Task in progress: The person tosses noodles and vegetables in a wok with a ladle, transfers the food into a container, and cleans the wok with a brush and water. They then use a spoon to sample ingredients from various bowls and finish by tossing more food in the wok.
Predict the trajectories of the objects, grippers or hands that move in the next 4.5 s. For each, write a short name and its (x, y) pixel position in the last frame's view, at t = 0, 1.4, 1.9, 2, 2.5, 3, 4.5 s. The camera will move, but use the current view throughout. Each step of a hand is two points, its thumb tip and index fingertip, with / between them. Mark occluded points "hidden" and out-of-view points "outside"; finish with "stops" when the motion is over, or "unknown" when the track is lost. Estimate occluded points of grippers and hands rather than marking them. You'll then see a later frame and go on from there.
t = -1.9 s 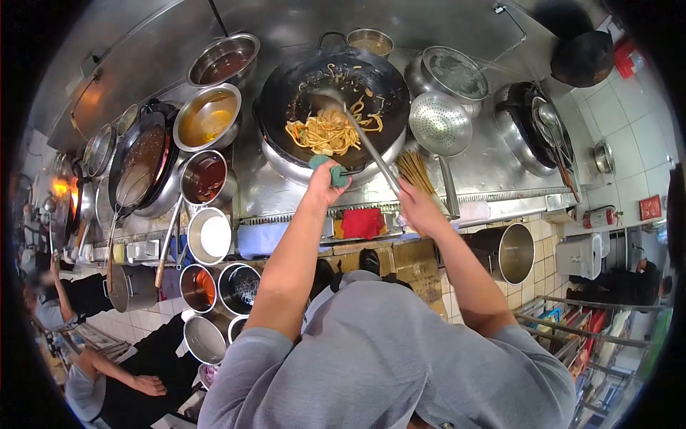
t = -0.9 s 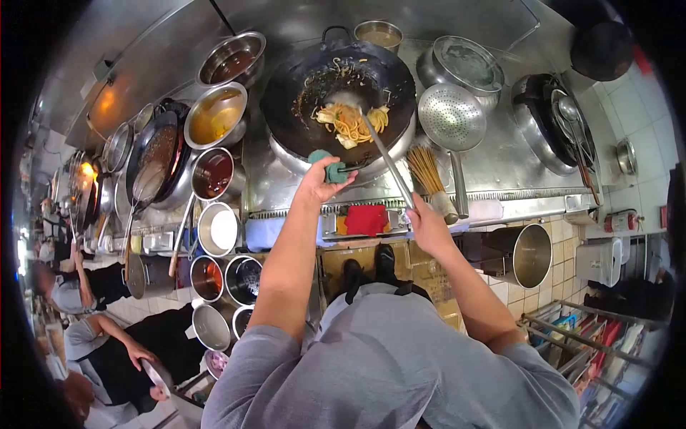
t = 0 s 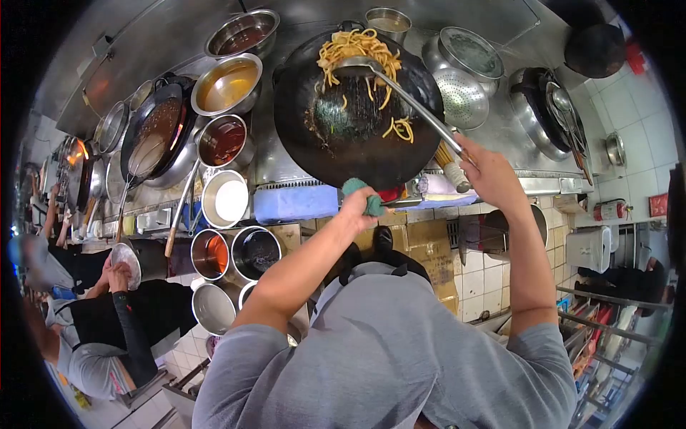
black two-handled wok: (358, 109) (352, 101) (378, 108) (388, 121) (535, 236) (551, 333) (565, 385)
long steel ladle with wooden grip: (408, 100) (408, 170) (426, 195) (445, 213) (526, 335) (544, 405) (505, 427)
green cloth: (362, 196) (336, 185) (341, 186) (349, 206) (477, 274) (518, 324) (544, 373)
stir-fried noodles and vegetables: (357, 51) (369, 105) (393, 129) (409, 144) (529, 247) (576, 367) (525, 411)
left hand: (376, 186)/(375, 185) (351, 181)/(348, 178) (353, 178)/(350, 180) (360, 198)/(358, 200) (485, 272)/(484, 275) (520, 329)/(518, 329) (547, 379)/(545, 381)
right hand: (464, 164)/(459, 137) (435, 224)/(424, 205) (438, 253)/(429, 234) (460, 272)/(451, 263) (507, 384)/(504, 369) outside/(516, 424) (483, 422)/(486, 426)

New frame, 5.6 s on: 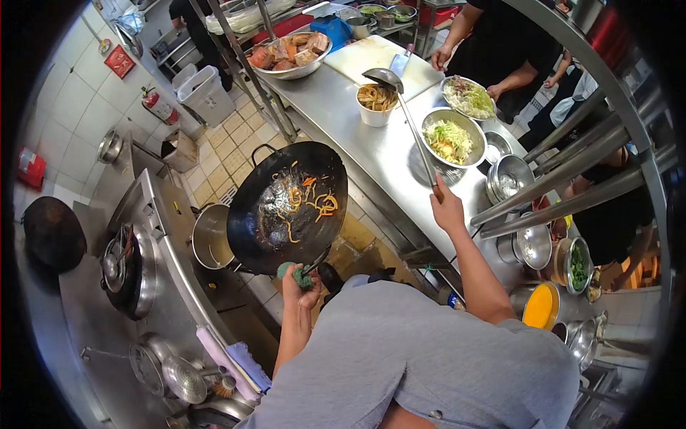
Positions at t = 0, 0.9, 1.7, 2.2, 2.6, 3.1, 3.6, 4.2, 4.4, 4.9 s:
black two-handled wok: (287, 208) (250, 164) (234, 83) (283, 38) (303, 39) (309, 31) (314, 29) (336, 21) (331, 16) (302, 55)
long steel ladle with wooden grip: (414, 131) (299, 177) (291, 131) (339, 105) (400, 80) (348, 79) (399, 74) (391, 138) (394, 137) (416, 121)
green cloth: (296, 275) (256, 217) (248, 148) (286, 101) (272, 91) (292, 83) (289, 81) (324, 73) (318, 63) (271, 110)
left hand: (297, 263)/(305, 266) (262, 207)/(263, 211) (259, 143)/(256, 144) (297, 96)/(295, 97) (282, 89)/(283, 92) (302, 83)/(300, 83) (299, 81)/(301, 81) (333, 71)/(329, 68) (328, 60)/(325, 58) (278, 104)/(280, 108)
right hand: (432, 197)/(438, 173) (334, 236)/(334, 216) (336, 190)/(333, 168) (373, 164)/(376, 142) (462, 124)/(457, 107) (376, 136)/(379, 116) (443, 129)/(445, 112) (388, 219)/(400, 200) (388, 220)/(402, 203) (399, 215)/(405, 202)

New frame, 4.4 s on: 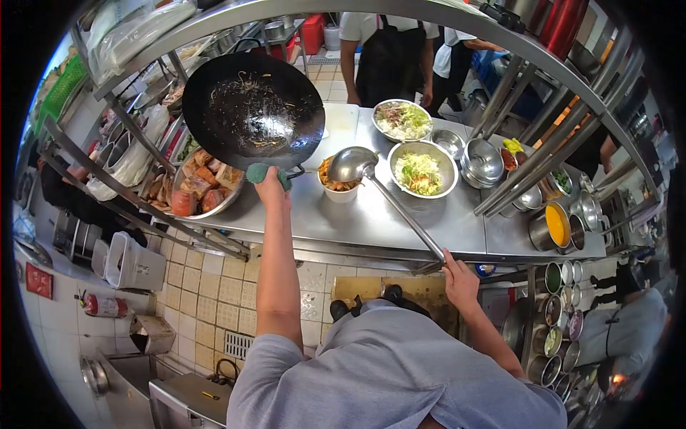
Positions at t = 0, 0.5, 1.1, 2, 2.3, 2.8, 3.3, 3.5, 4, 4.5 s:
black two-handled wok: (253, 112) (253, 179) (303, 426) outside stops
long steel ladle with wooden grip: (394, 203) (408, 176) (378, 235) hidden hidden hidden outside outside hidden outside
green cloth: (266, 175) (277, 265) outside outside outside (479, 350) outside outside stops
left hand: (276, 166)/(269, 165) (275, 253)/(280, 255) outside outside outside (470, 359)/(470, 357) outside outside outside outside
right hand: (446, 270)/(447, 251) (453, 260)/(446, 247) (453, 266)/(438, 268) unknown

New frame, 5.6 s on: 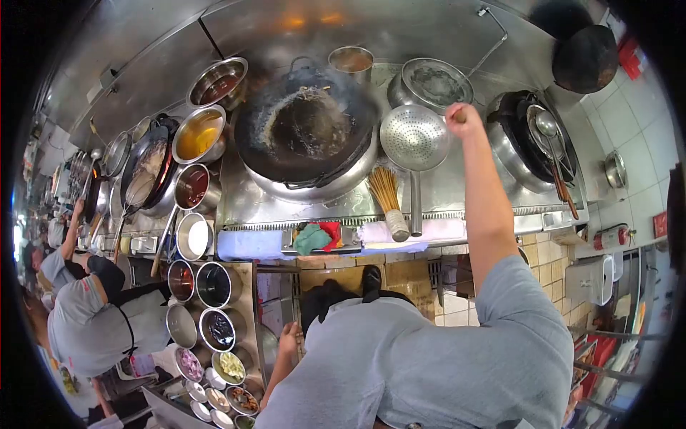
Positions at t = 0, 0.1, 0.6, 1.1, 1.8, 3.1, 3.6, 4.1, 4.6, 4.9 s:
long steel ladle with wooden grip: (442, 101) (445, 94) (415, 89) (404, 138) (443, 89) (319, 152) (288, 118) (248, 163) (251, 145) (250, 158)
bamboo wok brush: (388, 202) (388, 202) (388, 202) (388, 202) (388, 202) (388, 202) (384, 197) (314, 129) (314, 101) (341, 90)
left hand: (297, 321)/(298, 320) (290, 311)/(296, 314) (310, 185)/(311, 180) (308, 189)/(310, 184) (282, 281)/(276, 270) (295, 238)/(286, 214) (262, 119)/(254, 117) (197, 164)/(205, 178) (201, 133)/(209, 147) (207, 167)/(210, 161)
right hand: (453, 108)/(454, 108) (461, 97)/(465, 98) (454, 108)/(437, 103) (428, 185)/(415, 175) (459, 87)/(463, 89) (316, 191)/(315, 189) (389, 230)/(397, 208) (347, 164)/(343, 137) (328, 123)/(334, 121) (360, 109)/(361, 101)

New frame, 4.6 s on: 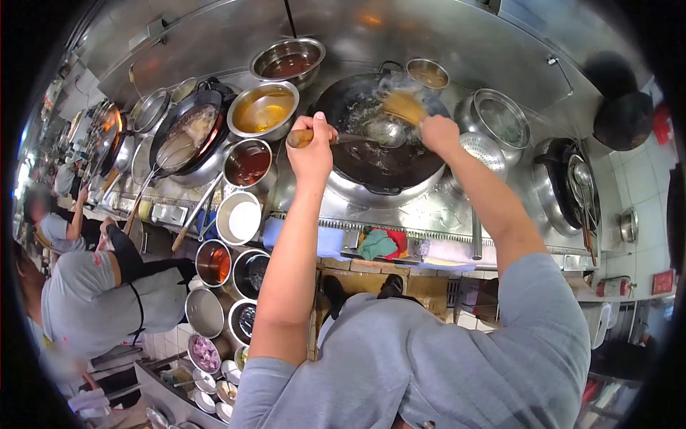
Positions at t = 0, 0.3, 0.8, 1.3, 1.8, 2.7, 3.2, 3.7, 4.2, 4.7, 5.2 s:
long steel ladle with wooden grip: (352, 137) (395, 156) (399, 172) (415, 167) (443, 161) (515, 234) (453, 188) stops
bamboo wok brush: (407, 109) (440, 108) (499, 121) (519, 140) (534, 189) (538, 216) (420, 160) (344, 139) (340, 130) (355, 125) (372, 107)
left hand: (319, 109)/(323, 127) (331, 150)/(325, 144) (337, 230)/(330, 203) (337, 215)/(322, 222) (360, 209)/(352, 215) (494, 292)/(492, 286) (398, 194)/(390, 196) (380, 192)/(373, 193) (379, 193)/(373, 190) (383, 193)/(377, 192) (386, 195)/(374, 194)
right hand: (423, 136)/(426, 134) (456, 132)/(457, 124) (510, 159)/(515, 136) (508, 195)/(530, 168) (528, 227)/(543, 199) (530, 260)/(544, 247) (451, 196)/(449, 175) (365, 153)/(367, 143) (362, 144)/(363, 138) (376, 134)/(377, 131) (389, 129)/(390, 129)

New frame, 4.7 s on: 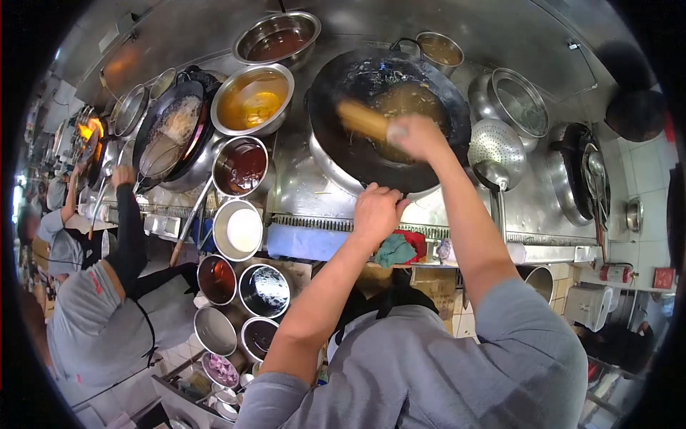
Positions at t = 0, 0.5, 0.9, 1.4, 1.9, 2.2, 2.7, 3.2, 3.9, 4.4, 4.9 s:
bamboo wok brush: (371, 122) (389, 96) (444, 130) (449, 110) (382, 83) (411, 169) (412, 138) (386, 157) (525, 118) (419, 127) (438, 148)
left hand: (406, 202)/(397, 200) (409, 204)/(395, 203) (406, 201)/(392, 204) (404, 202)/(391, 204) (404, 205)/(391, 204) (404, 202)/(388, 204) stops
right hand: (394, 129)/(394, 125) (407, 121)/(407, 120) (467, 143)/(467, 139) (462, 125)/(464, 122) (382, 109)/(385, 106) (438, 180)/(436, 165) (439, 158)/(437, 150) (417, 177)/(414, 172) (536, 140)/(535, 124) (450, 131)/(447, 127) (454, 133)/(452, 128)

